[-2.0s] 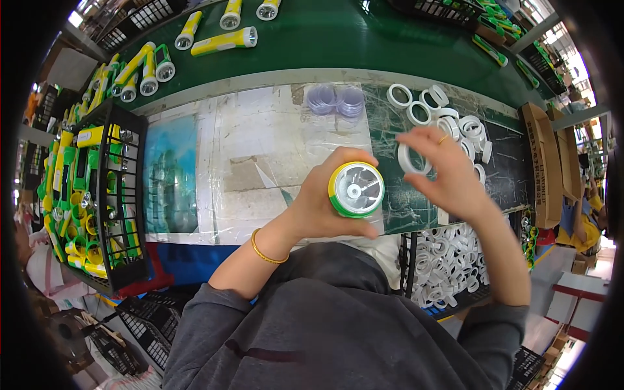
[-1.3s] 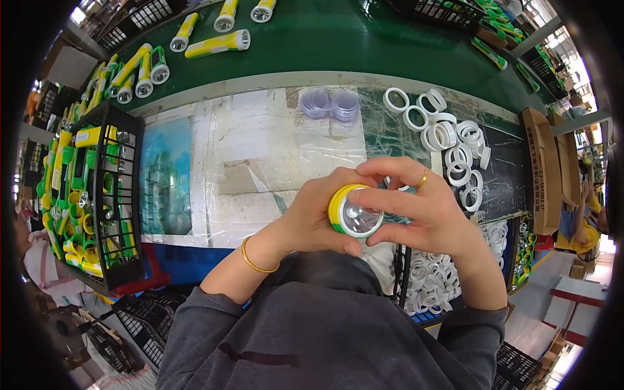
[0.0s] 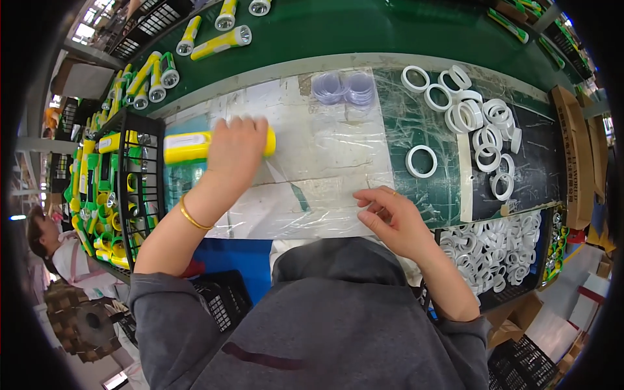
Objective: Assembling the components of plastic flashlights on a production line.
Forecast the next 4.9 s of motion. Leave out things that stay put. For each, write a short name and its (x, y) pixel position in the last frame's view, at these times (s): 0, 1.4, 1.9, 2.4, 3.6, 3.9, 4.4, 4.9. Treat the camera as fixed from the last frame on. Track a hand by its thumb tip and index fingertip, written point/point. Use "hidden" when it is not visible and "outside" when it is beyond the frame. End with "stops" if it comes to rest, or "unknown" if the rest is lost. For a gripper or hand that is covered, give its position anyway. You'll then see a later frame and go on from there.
yellow and green flashlight: (218, 145) (355, 225) (341, 204) (342, 203) (377, 198) (393, 191) (375, 181) (365, 178)
white plastic ring: (487, 159) (487, 159) (486, 166) (461, 168) (369, 199) (397, 191) (379, 180) (354, 180)
left hand: (250, 143)/(255, 132) (375, 242)/(377, 201) (376, 227)/(365, 180) (372, 225)/(364, 179) (401, 221)/(386, 171) (408, 206)/(393, 159) (397, 205)/(380, 156) (391, 195)/(371, 152)
right hand: (363, 216)/(357, 196) (378, 238)/(376, 196) (483, 162)/(495, 148) (445, 173)/(443, 164) (383, 240)/(355, 183) (402, 221)/(416, 154) (397, 212)/(365, 140) (358, 229)/(363, 147)

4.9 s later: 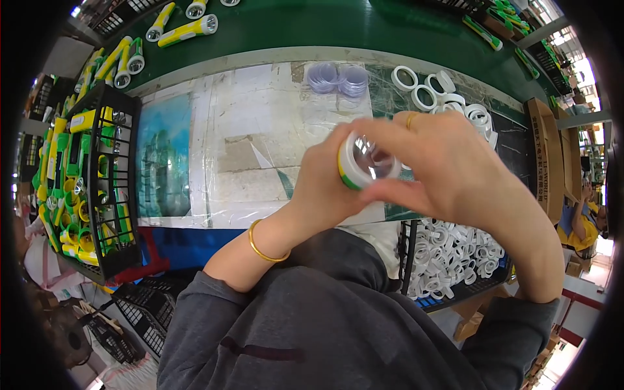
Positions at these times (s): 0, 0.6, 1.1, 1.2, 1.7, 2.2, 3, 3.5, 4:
yellow and green flashlight: (365, 162) (338, 116) (341, 110) (342, 111) (358, 164) (364, 127) (363, 133) (364, 126) (351, 185)
white plastic ring: (372, 158) (354, 102) (366, 123) (369, 128) (384, 159) (379, 115) (368, 130) (366, 123) (362, 131)
left hand: (389, 180)/(373, 136) (375, 132)/(354, 96) (384, 130)/(369, 106) (378, 122)/(362, 107) (404, 173)/(401, 126) (391, 146)/(375, 108) (400, 161)/(380, 119) (394, 143)/(368, 109) (388, 181)/(392, 154)
right hand: (370, 208)/(380, 127) (325, 133)/(373, 101) (326, 99)/(362, 90) (325, 85)/(367, 89) (355, 156)/(381, 123) (372, 132)/(374, 82) (364, 180)/(370, 117) (362, 150)/(379, 101) (363, 127)/(347, 107)

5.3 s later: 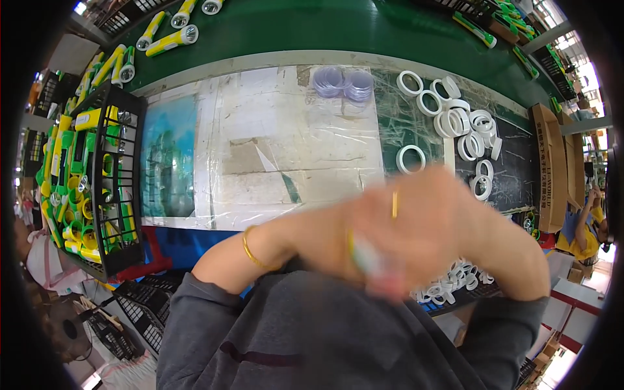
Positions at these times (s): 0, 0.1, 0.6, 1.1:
yellow and green flashlight: (363, 253) (377, 282) (361, 184) (288, 23)
white plastic ring: (375, 258) (391, 291) (384, 120) outside
left hand: (385, 265)/(408, 212) (393, 254)/(414, 211) (393, 171)/(399, 163) (287, 9)/(260, 15)
right hand: (360, 261)/(371, 208) (375, 275)/(381, 226) (436, 56)/(396, 91) (398, 179)/(400, 161)

